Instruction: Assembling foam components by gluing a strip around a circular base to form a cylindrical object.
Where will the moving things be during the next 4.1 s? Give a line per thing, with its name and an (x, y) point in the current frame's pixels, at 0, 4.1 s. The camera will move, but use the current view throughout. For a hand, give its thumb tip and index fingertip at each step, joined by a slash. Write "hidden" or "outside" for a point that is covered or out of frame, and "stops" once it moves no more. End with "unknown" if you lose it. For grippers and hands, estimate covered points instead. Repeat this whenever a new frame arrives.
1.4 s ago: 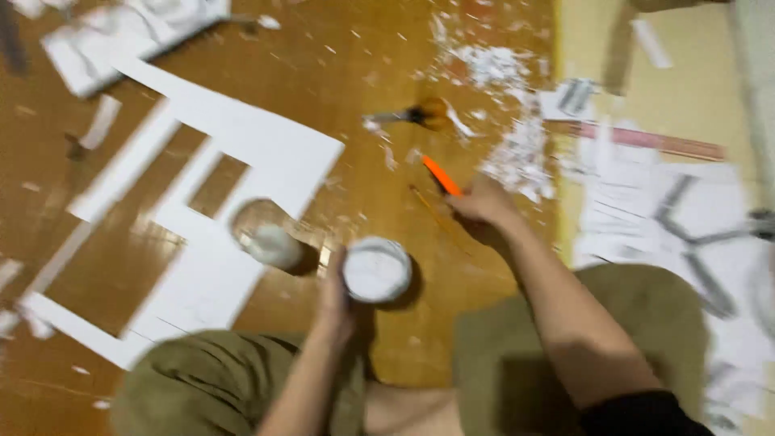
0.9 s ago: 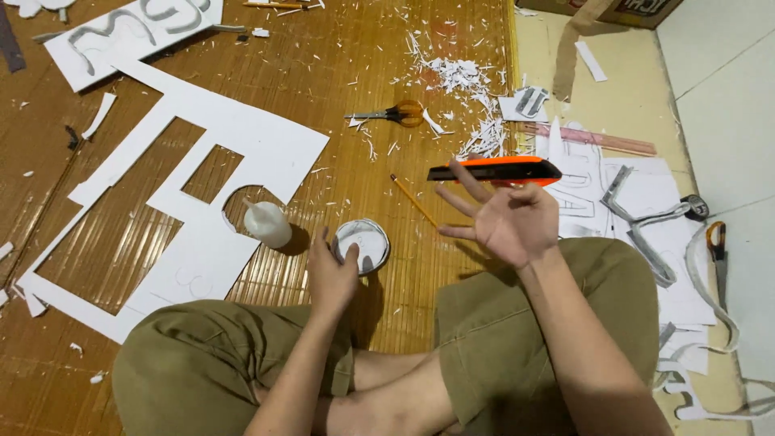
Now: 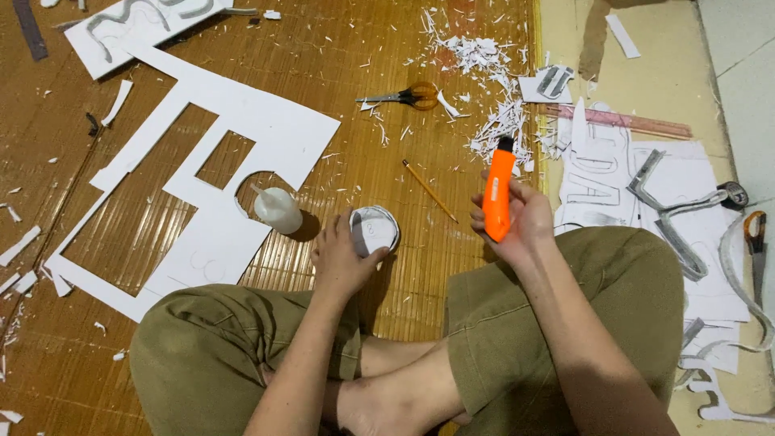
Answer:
round white foam cylinder: (373, 231) (354, 245)
orange and black utility knife: (499, 189) (420, 237)
left hand: (389, 250)/(350, 210) (131, 184)/(29, 104)
right hand: (516, 179)/(485, 172) (718, 116)/(746, 69)

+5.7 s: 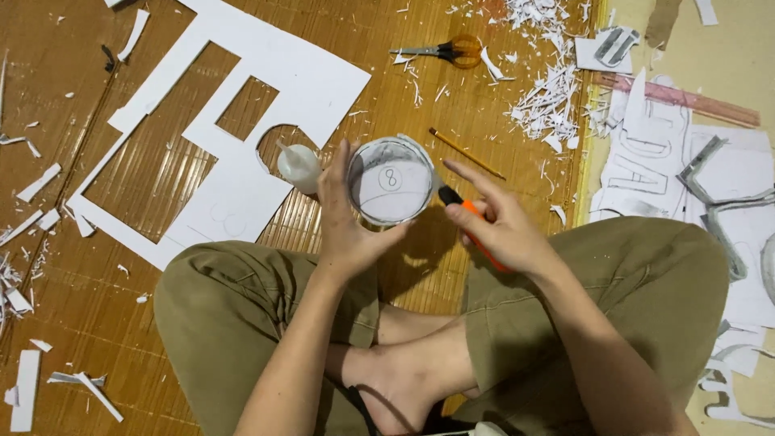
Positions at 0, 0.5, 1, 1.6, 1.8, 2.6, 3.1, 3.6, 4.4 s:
round white foam cylinder: (391, 180) (391, 176) (396, 176) (412, 186) (413, 187) (414, 192) (412, 188) (409, 190) (412, 196)
left hand: (410, 221)/(345, 141) (417, 216)/(345, 137) (418, 219)/(354, 140) (427, 225)/(387, 152) (428, 225)/(387, 152) (426, 231)/(392, 157) (421, 228)/(390, 155) (420, 230)/(391, 157) (416, 242)/(400, 163)
right hand: (449, 212)/(448, 161) (447, 209)/(440, 168) (458, 202)/(465, 144) (442, 213)/(453, 158) (449, 211)/(454, 158) (462, 208)/(456, 169) (454, 220)/(457, 170) (453, 228)/(455, 174) (455, 236)/(450, 162)

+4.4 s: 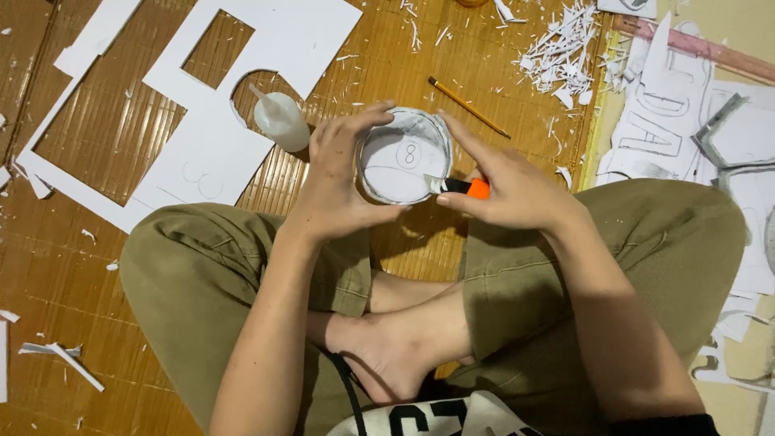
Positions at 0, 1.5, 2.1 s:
left hand: (410, 207)/(393, 116) (401, 211)/(389, 133) (399, 211)/(388, 134)

